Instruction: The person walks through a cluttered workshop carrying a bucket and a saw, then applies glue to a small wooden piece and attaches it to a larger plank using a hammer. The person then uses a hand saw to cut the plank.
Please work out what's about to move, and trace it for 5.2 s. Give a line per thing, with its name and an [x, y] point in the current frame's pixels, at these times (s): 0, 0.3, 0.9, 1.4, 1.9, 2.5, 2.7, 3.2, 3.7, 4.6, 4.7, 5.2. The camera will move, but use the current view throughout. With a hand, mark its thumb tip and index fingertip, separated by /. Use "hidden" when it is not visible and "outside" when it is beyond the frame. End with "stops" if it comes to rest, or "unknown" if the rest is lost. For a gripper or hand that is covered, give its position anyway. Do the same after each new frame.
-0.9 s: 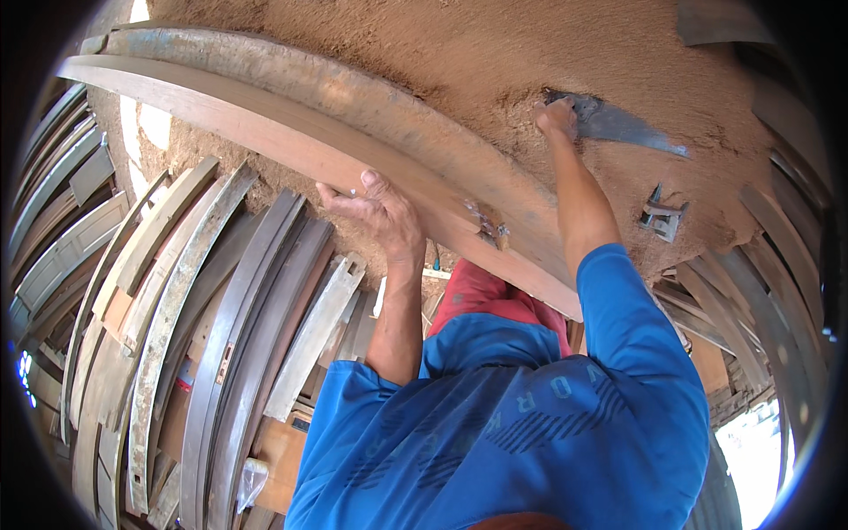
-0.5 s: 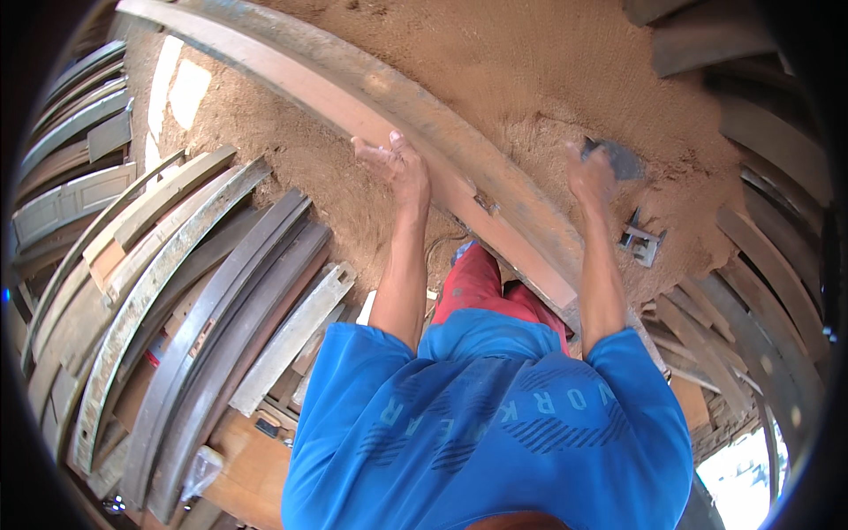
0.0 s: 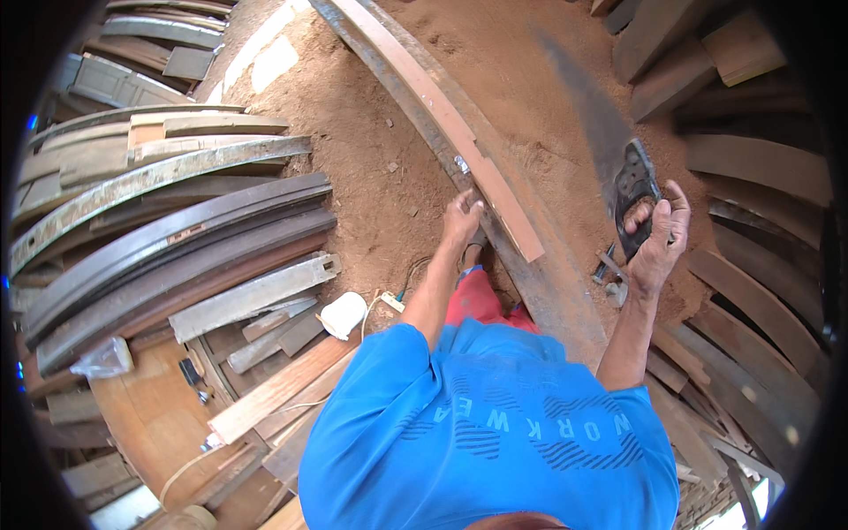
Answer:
hand saw with black handle: [610, 143] [510, 200] [503, 239] [500, 231] [510, 237] [472, 183] [484, 193] [486, 192] [492, 203] [490, 191] [512, 243] [518, 250]
left hand: [478, 204]/[468, 191] [474, 226]/[462, 219] [454, 131]/[441, 115] [472, 121]/[454, 134] [471, 116]/[455, 129] [476, 120]/[461, 130] [475, 120]/[460, 129] [477, 125]/[463, 135] [474, 116]/[457, 131] [477, 125]/[463, 138] [471, 118]/[457, 131] [473, 117]/[456, 131]
right hand: [646, 202]/[642, 184] [554, 273]/[564, 230] [521, 283]/[525, 257] [512, 274]/[517, 252] [525, 273]/[527, 253] [498, 220]/[491, 196] [507, 233]/[499, 208] [506, 228]/[501, 211] [513, 239]/[507, 219] [510, 238]/[506, 221] [529, 275]/[524, 255] [533, 282]/[527, 263]

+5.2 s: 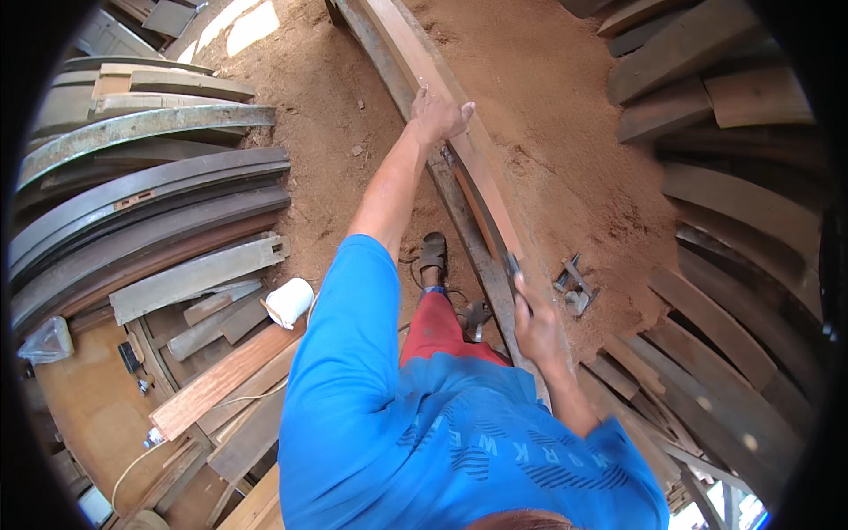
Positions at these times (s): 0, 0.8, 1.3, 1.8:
hand saw with black handle: [505, 249] [475, 162] [475, 161] [476, 175]
right hand: [517, 284]/[512, 264] [490, 203]/[487, 187] [488, 205]/[486, 190] [491, 212]/[487, 195]

